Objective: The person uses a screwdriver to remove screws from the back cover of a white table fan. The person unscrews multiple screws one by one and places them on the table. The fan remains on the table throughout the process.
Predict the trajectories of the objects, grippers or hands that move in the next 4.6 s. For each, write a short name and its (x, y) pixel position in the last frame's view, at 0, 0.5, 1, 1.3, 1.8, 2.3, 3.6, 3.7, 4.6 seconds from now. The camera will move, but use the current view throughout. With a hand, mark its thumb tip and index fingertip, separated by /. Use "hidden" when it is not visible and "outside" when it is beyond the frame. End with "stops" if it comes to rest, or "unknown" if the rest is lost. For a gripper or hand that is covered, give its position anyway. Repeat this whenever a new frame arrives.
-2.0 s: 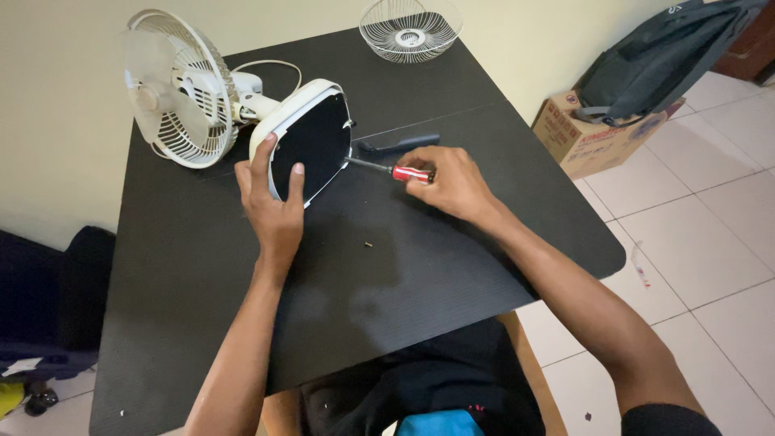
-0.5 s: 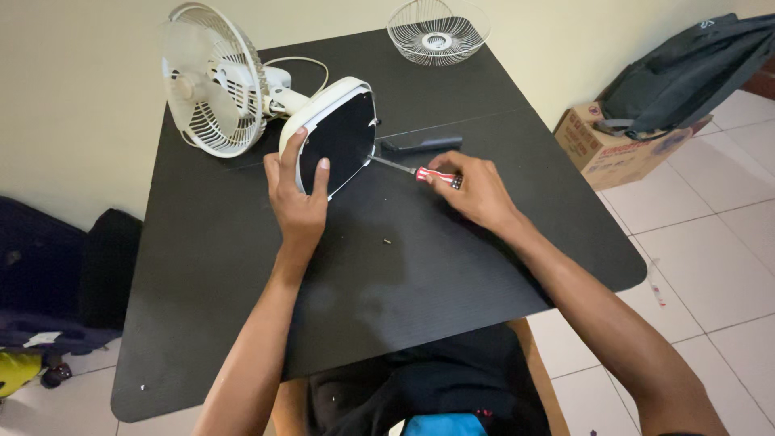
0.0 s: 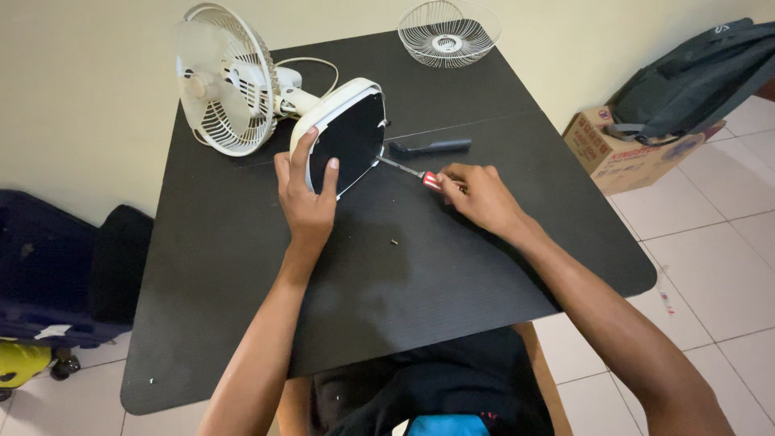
screwdriver with stars-and-stripes handle: (435, 182) (432, 184) (431, 185) (428, 193) (417, 197) (436, 185) stops
right hand: (438, 176)/(437, 177) (436, 176)/(445, 189) (434, 201)/(436, 175) (437, 208)/(432, 184) (416, 188)/(423, 175) (377, 163)/(386, 155) stops

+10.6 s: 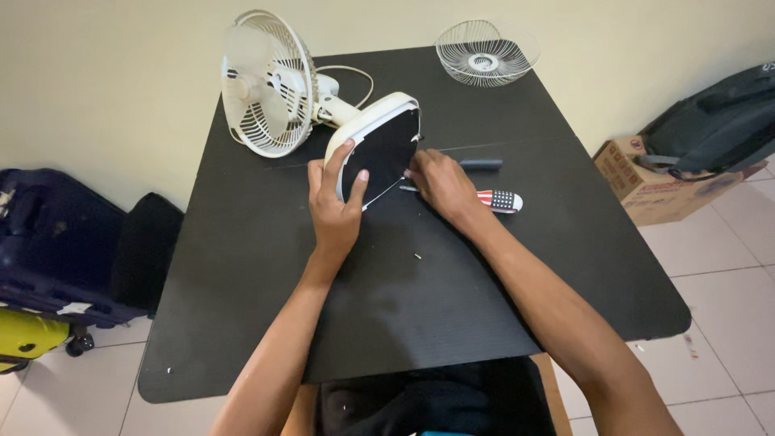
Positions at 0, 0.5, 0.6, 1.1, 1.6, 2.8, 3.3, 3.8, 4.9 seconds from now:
right hand: (407, 173)/(417, 169) (408, 173)/(416, 168) (408, 174)/(417, 167) (409, 175)/(419, 171) (410, 175)/(419, 173) (463, 199)/(472, 198) (454, 198)/(462, 194) (453, 198)/(461, 194) (439, 204)/(454, 181)

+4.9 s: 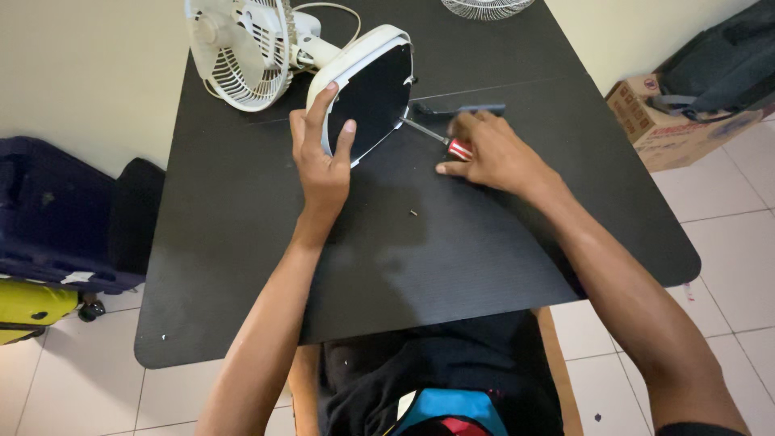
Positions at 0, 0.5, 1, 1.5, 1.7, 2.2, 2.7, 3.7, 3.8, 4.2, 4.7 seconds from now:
right hand: (437, 159)/(453, 133) (447, 154)/(459, 124) (444, 160)/(458, 132) (444, 158)/(456, 134) (444, 153)/(455, 142) (457, 134)/(440, 138) (453, 152)/(456, 131) (474, 131)/(460, 140) (470, 134)/(464, 139) (462, 129)/(466, 147) (455, 145)/(463, 118)

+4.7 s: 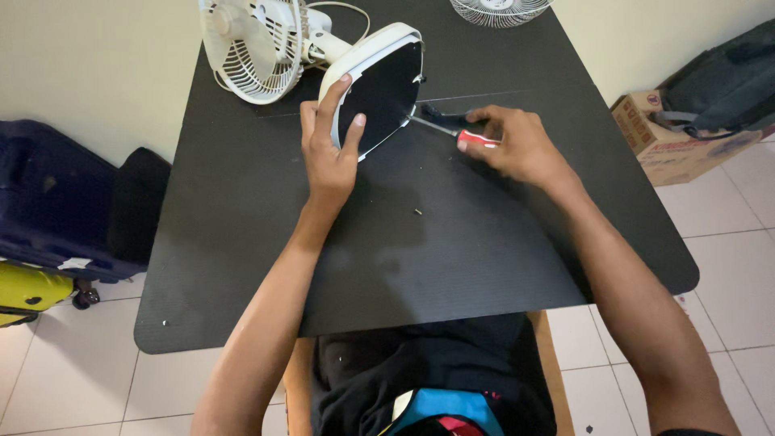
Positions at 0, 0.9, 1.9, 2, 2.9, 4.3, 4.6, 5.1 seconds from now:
right hand: (462, 145)/(471, 120) (467, 134)/(471, 137) (461, 131)/(471, 144) (468, 134)/(473, 147) (459, 145)/(477, 134) (456, 156)/(471, 142) (458, 162)/(471, 146) (431, 135)/(440, 127)

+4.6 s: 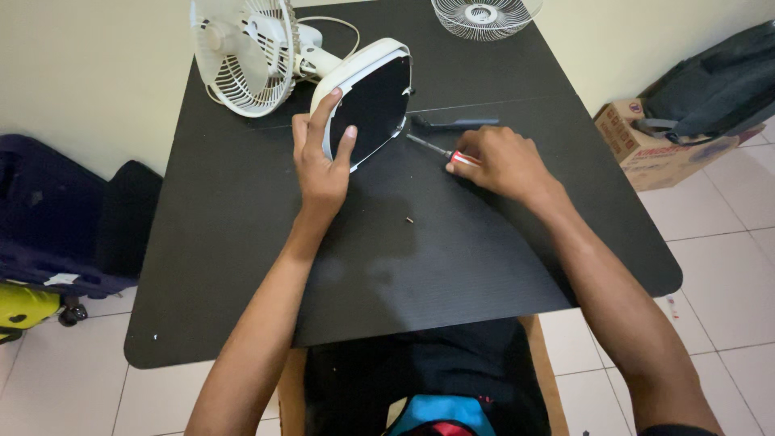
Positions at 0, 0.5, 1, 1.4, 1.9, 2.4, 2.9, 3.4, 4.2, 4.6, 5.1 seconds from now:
screwdriver with stars-and-stripes handle: (461, 159) (460, 161) (460, 161) (460, 161) (460, 161) (460, 161) (460, 161) (460, 161) (460, 161) (460, 161) (443, 165)
small metal screw: (409, 219) (409, 219) (409, 219) (409, 219) (409, 219) (409, 219) (409, 219) (407, 220) (432, 165) (442, 144) hidden
small metal screw: (402, 131) (401, 131) (400, 130) (399, 134) (397, 149) (394, 154) hidden hidden hidden (446, 146) hidden
left hand: (352, 129)/(335, 91) (354, 131)/(338, 93) (351, 132)/(335, 93) (352, 132)/(336, 93) (354, 130)/(338, 92) (354, 130)/(336, 93) (352, 131)/(335, 94) (351, 132)/(334, 95) (353, 129)/(336, 91) (352, 129)/(334, 92) (343, 123)/(313, 87)
right hand: (449, 170)/(461, 155) (422, 144)/(430, 136) (402, 129)/(410, 124) (404, 135)/(411, 125) (404, 134)/(406, 128) (393, 161)/(398, 149) (396, 222)/(405, 213) (407, 217)/(406, 210) (450, 140)/(445, 134) (451, 143)/(468, 134) (436, 176)/(450, 176)

